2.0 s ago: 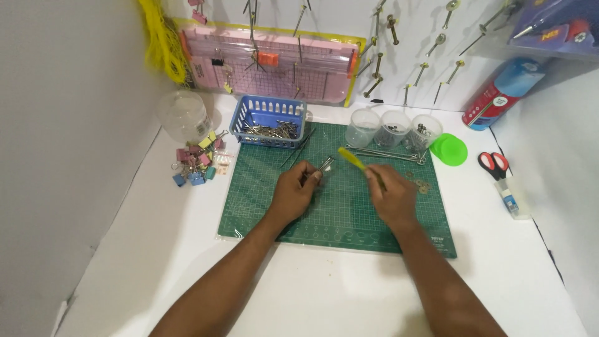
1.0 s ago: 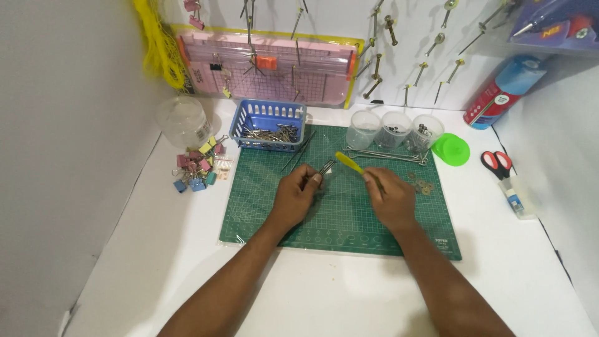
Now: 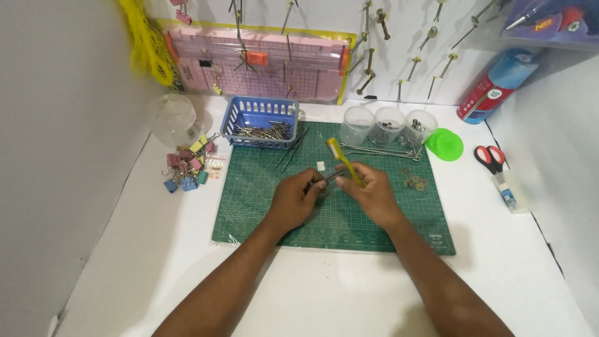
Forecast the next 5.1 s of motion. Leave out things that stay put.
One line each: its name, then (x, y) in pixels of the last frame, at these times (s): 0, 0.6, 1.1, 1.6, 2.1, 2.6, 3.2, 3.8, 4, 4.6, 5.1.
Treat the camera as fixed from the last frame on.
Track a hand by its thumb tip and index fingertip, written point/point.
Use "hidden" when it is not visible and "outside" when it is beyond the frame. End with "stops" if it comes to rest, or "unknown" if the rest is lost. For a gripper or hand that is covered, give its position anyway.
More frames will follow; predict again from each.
yellow toothbrush: (346, 163) (358, 160) (344, 170) (341, 165) (335, 177) (346, 166) (331, 179) (332, 179) (359, 159) (347, 165) (334, 178)
bunch of long metal nails: (327, 180) (335, 186) (318, 168) (316, 169) (317, 165) stops
left hand: (324, 185)/(322, 187) (334, 191)/(333, 197) (315, 173)/(316, 181) (313, 173)/(314, 181) (310, 172)/(312, 179) (311, 173)/(312, 181) (309, 174)/(309, 177) stops
right hand: (340, 179)/(340, 169) (346, 178)/(343, 176) (344, 181)/(348, 172) (345, 176)/(347, 167) (343, 184)/(346, 175) (349, 177)/(353, 169) (340, 183)/(345, 176) (341, 184)/(346, 177) (357, 171)/(359, 164) (349, 176)/(353, 169) (343, 181)/(347, 174)

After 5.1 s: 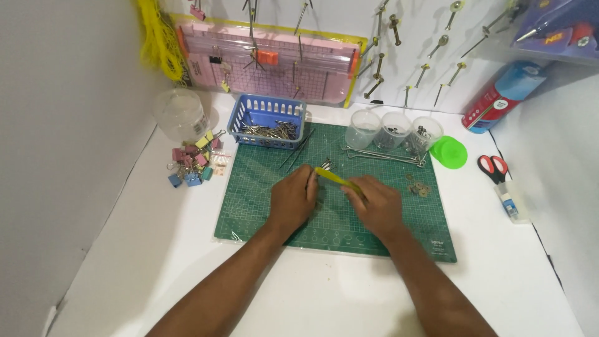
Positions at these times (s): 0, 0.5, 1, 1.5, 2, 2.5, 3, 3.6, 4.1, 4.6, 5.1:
yellow toothbrush: (339, 181) (347, 178) (350, 169) (350, 174) (358, 165) (348, 176) (338, 185) (362, 173) (352, 176) (362, 171) (353, 177)
right hand: (349, 185)/(352, 177) (351, 184)/(355, 178) (353, 179)/(358, 173) (354, 181)/(357, 176) (358, 177)/(362, 171) (353, 185)/(358, 178) (345, 193)/(349, 184) (364, 181)/(367, 176) (355, 185)/(359, 177) (362, 181)/(366, 175) (361, 183)/(363, 178)

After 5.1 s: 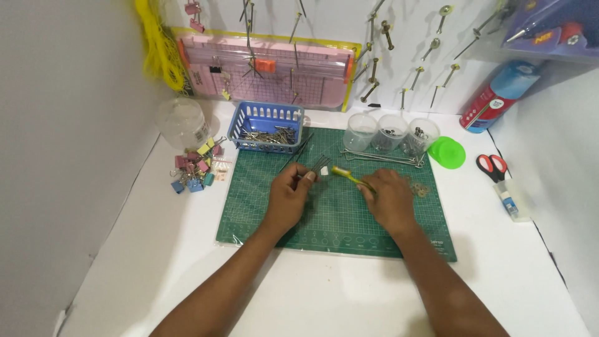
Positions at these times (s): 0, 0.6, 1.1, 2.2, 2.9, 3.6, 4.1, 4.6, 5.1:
bunch of long metal nails: (316, 168) (344, 190) (345, 192) (347, 195) (345, 192) (345, 192) (349, 192) (337, 185) (339, 193)
left hand: (312, 175)/(315, 180) (341, 198)/(341, 202) (343, 199)/(343, 203) (346, 202)/(348, 206) (342, 199)/(345, 202) (343, 199)/(344, 204) (345, 200)/(349, 203) (326, 192)/(326, 191) (333, 198)/(330, 198)
right hand: (361, 186)/(363, 181) (353, 188)/(348, 190) (356, 186)/(349, 186) (356, 188)/(351, 189) (354, 190)/(348, 189) (353, 190)/(348, 189) (361, 187)/(356, 183) (353, 192)/(352, 184) (351, 193)/(350, 187)

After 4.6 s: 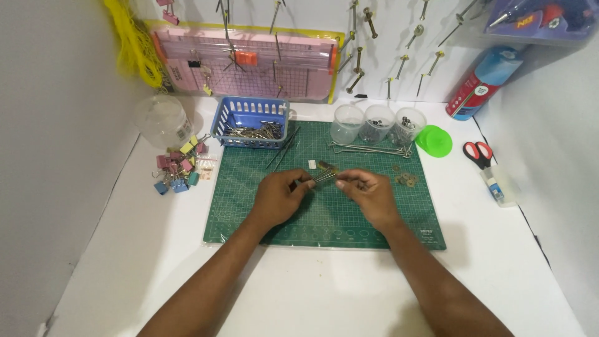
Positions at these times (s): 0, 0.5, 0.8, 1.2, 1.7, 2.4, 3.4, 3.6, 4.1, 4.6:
bunch of long metal nails: (323, 178) (326, 186) (325, 185) (326, 185) (328, 187) (332, 186) stops
left hand: (312, 185)/(312, 184) (319, 190)/(317, 191) (318, 189)/(316, 190) (319, 189)/(317, 192) (321, 192)/(319, 194) (325, 191)/(329, 192) (323, 185)/(326, 183) (322, 184)/(327, 183) (321, 184)/(327, 183) (325, 188)/(329, 184)

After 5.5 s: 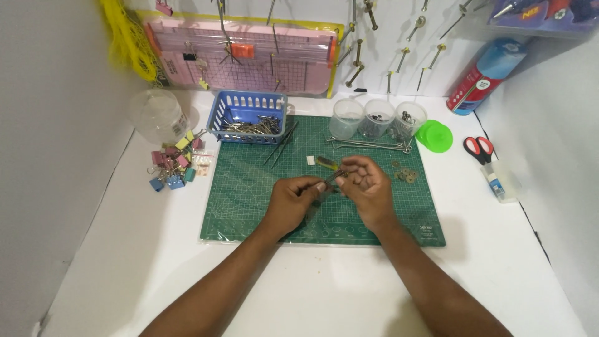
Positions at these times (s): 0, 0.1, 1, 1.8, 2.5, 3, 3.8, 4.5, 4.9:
bunch of long metal nails: (330, 179) (330, 179) (327, 178) (327, 181) (312, 166) (314, 175) (323, 180) (326, 183) (330, 180)
left hand: (323, 187)/(329, 186) (322, 187)/(328, 185) (321, 185)/(327, 182) (319, 186)/(324, 182) (306, 172)/(310, 169) (314, 177)/(318, 174) (322, 182)/(326, 179) stops
right hand: (339, 180)/(342, 162) (339, 181)/(343, 164) (341, 179)/(338, 173) (338, 181)/(334, 175) (338, 197)/(340, 191) (356, 177)/(353, 176) (347, 181)/(345, 179) (338, 183)/(336, 179) (340, 180)/(338, 178)

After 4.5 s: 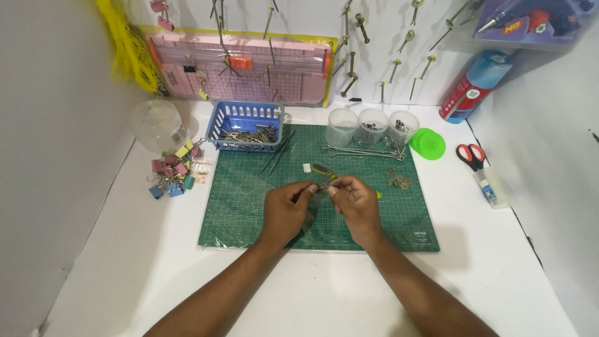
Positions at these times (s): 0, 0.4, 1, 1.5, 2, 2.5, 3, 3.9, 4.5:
left hand: (315, 189)/(317, 185) (316, 191)/(320, 186) (318, 192)/(322, 187) (317, 193)/(321, 188) (320, 194)/(323, 188) (319, 194)/(323, 189) (319, 194)/(323, 190) (322, 196)/(326, 197) (318, 192)/(323, 190)
right hand: (333, 190)/(331, 186) (335, 187)/(333, 184) (336, 186)/(334, 183) (337, 186)/(335, 180) (340, 185)/(341, 176) (340, 186)/(340, 178) (332, 191)/(331, 183) stops

